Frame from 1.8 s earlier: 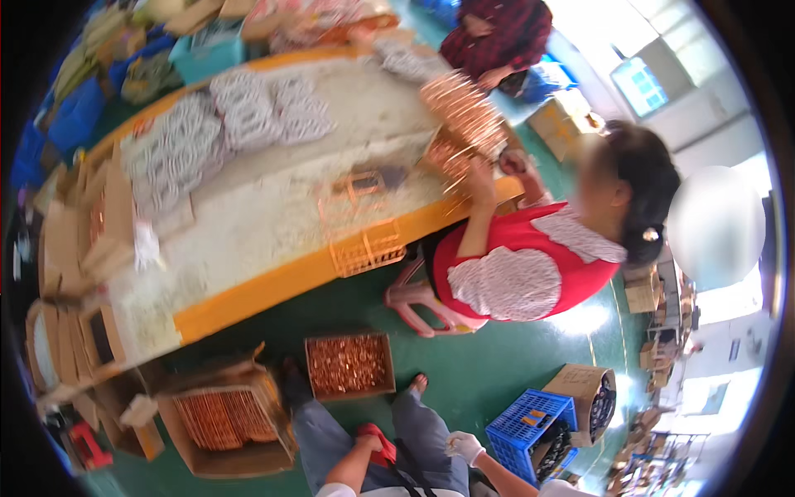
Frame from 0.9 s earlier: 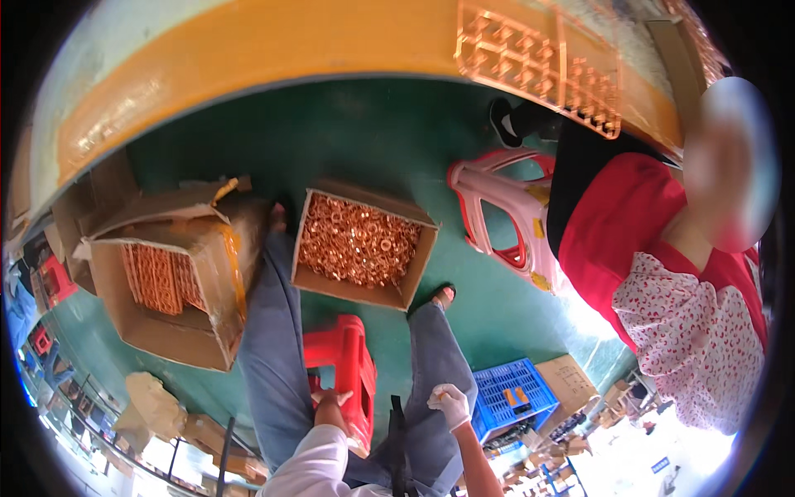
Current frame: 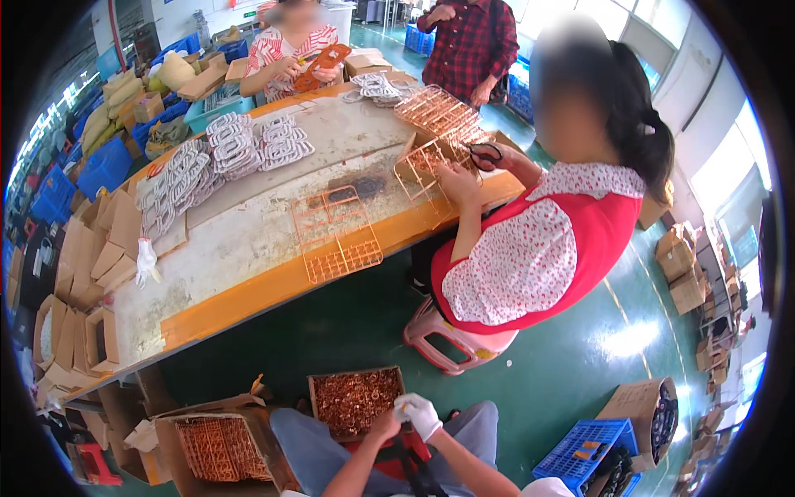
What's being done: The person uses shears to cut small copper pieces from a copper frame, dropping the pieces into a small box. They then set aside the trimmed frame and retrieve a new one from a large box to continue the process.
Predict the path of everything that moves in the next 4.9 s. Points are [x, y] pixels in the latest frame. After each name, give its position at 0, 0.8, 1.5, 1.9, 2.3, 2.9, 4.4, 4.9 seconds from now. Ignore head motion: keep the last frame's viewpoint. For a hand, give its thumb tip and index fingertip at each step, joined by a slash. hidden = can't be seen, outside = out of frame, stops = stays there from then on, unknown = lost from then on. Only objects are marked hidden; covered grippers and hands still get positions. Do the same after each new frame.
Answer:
left hand: [398, 418]/[396, 416] [414, 470]/[412, 458] [416, 479]/[425, 479] [415, 480]/[416, 480] [409, 482]/[412, 482] [408, 483]/[410, 481] outside/[412, 495] [411, 492]/[414, 495]
right hand: [405, 406]/[398, 403] [431, 466]/[422, 458] [434, 473]/[430, 472] [430, 476]/[424, 475] [429, 479]/[425, 476] [429, 479]/[421, 478] [433, 489]/[421, 487] [433, 489]/[425, 487]

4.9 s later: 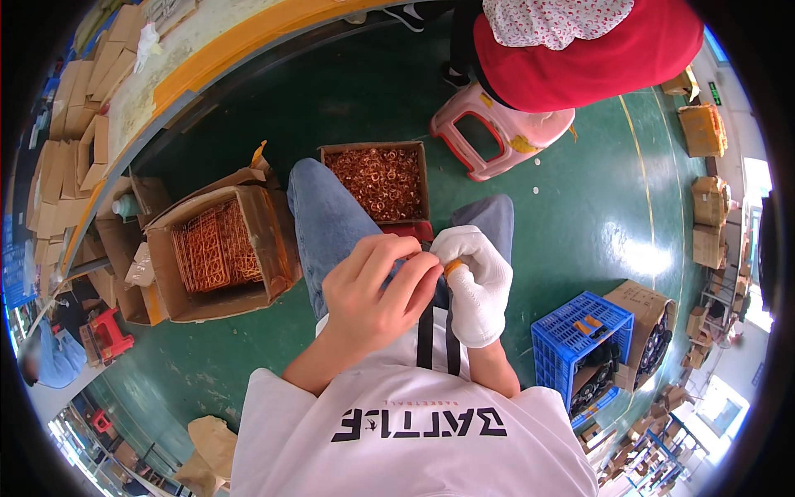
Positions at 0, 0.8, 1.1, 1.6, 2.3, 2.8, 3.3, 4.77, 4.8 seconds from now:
left hand: [423, 264]/[428, 261] [415, 255]/[418, 251] [416, 259]/[421, 255] [419, 261]/[420, 256] [420, 264]/[423, 260] [422, 264]/[425, 259] [427, 267]/[424, 263] [492, 302]/[500, 284] [492, 302]/[501, 285]
right hand: [452, 271]/[444, 259] [449, 268]/[442, 252] [451, 268]/[442, 253] [450, 272]/[438, 261] [455, 275]/[445, 262] [454, 278]/[445, 268] [454, 279]/[445, 268] [508, 308]/[506, 296] [509, 309]/[507, 297]

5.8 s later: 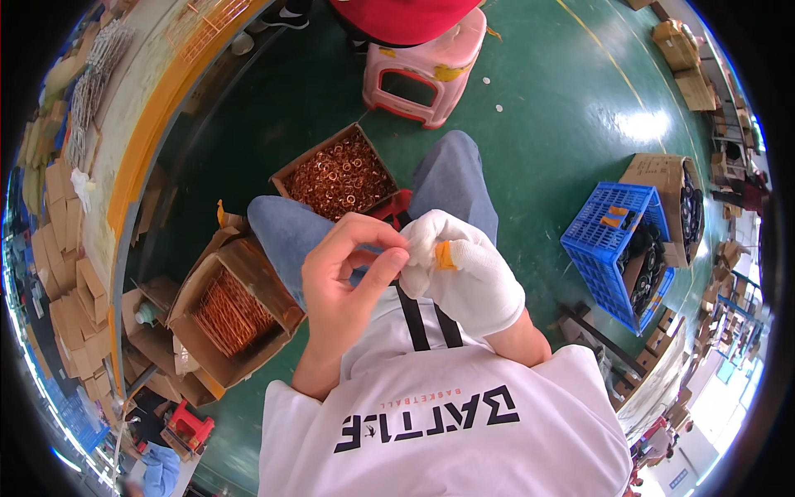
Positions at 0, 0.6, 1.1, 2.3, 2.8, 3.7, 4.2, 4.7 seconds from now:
left hand: [406, 255]/[397, 239] [406, 255]/[408, 238] [414, 267]/[404, 241] [405, 266]/[389, 253] [395, 266]/[389, 253] [384, 255]/[385, 251] stops
right hand: [457, 248]/[425, 250] [426, 257]/[408, 243] [423, 255]/[406, 241] [420, 266]/[397, 258] [420, 267]/[402, 255] [424, 269]/[414, 258] [421, 269]/[406, 264] [421, 268]/[406, 263]

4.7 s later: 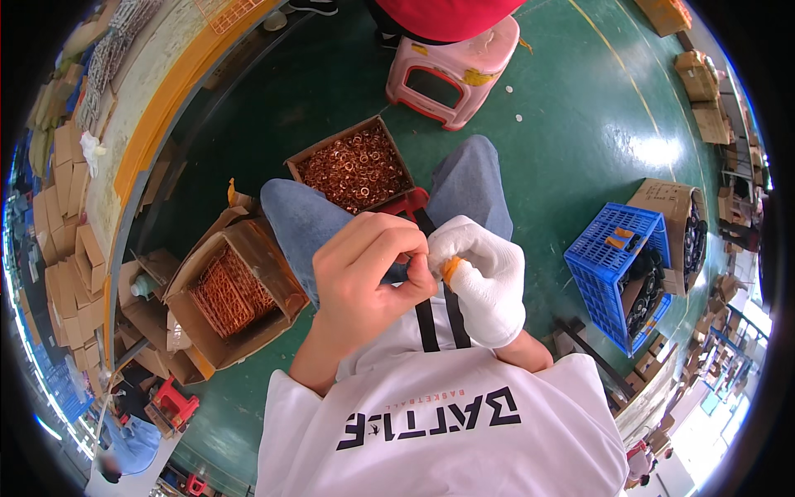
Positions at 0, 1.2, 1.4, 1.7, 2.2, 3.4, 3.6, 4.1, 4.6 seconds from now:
left hand: [417, 255]/[416, 251] [423, 251]/[422, 245] [424, 251]/[426, 243] [427, 248]/[423, 244] [428, 248]/[424, 247] [426, 256]/[422, 252] [424, 253]/[419, 253] [432, 252]/[425, 228] [419, 258]/[417, 244]
right hand: [448, 269]/[436, 262] [453, 263]/[438, 257] [458, 259]/[443, 255] [455, 260]/[443, 255] [459, 269]/[444, 262] [462, 277]/[452, 273] [466, 271]/[454, 267] [471, 263]/[457, 256] [458, 263]/[440, 259]

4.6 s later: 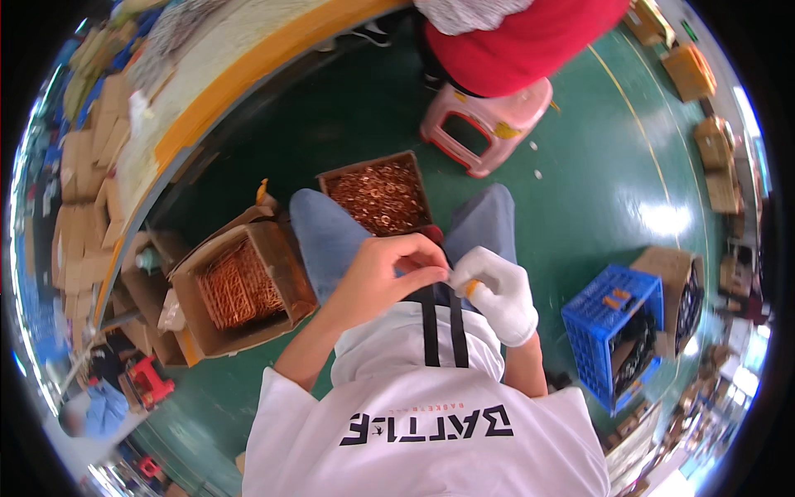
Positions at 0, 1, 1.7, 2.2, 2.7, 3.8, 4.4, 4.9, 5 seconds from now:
left hand: [443, 277]/[442, 266] [399, 278]/[390, 283] [381, 289]/[366, 272] [317, 304]/[317, 298] [297, 269]/[290, 272] [303, 273]/[299, 269] [310, 298]/[306, 302] stops
right hand: [473, 289]/[459, 283] [404, 259]/[395, 263] [369, 255]/[368, 257] [401, 226]/[397, 234] [411, 222]/[401, 229] [359, 234]/[351, 243] [372, 232]/[363, 238] [383, 230]/[380, 237] [388, 226]/[384, 233]

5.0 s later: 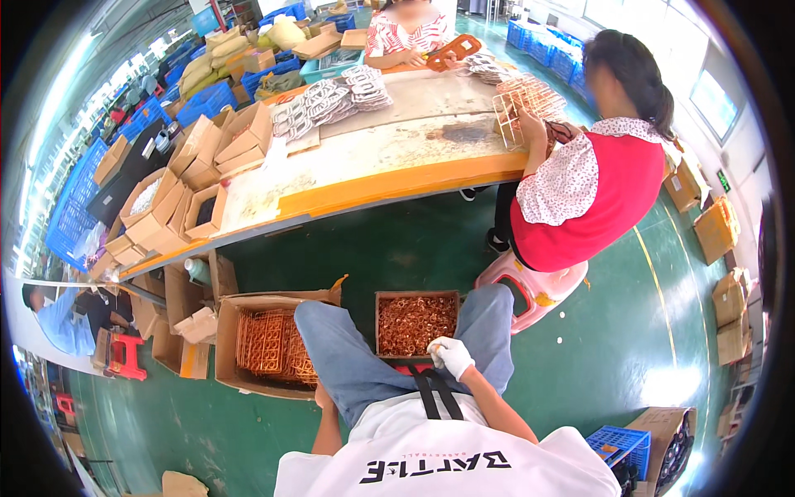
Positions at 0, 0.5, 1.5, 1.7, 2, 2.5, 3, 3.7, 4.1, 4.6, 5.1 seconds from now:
left hand: [333, 379]/[325, 381] [314, 374]/[307, 368] [412, 370]/[406, 369] [419, 371]/[413, 369] [406, 374]/[404, 371] [323, 396]/[324, 394] [332, 402]/[331, 403] [357, 378]/[360, 375] [345, 348]/[349, 345] [340, 345]/[344, 343] [335, 346]/[339, 349]
right hand: [435, 347]/[430, 351] [449, 334]/[442, 336] [408, 343]/[398, 349] [408, 338]/[406, 346] [439, 322]/[435, 327] [391, 310]/[383, 311] [345, 322]/[347, 321] [332, 335]/[349, 335] [332, 340]/[345, 344] [331, 328]/[342, 337] [325, 327]/[334, 338]

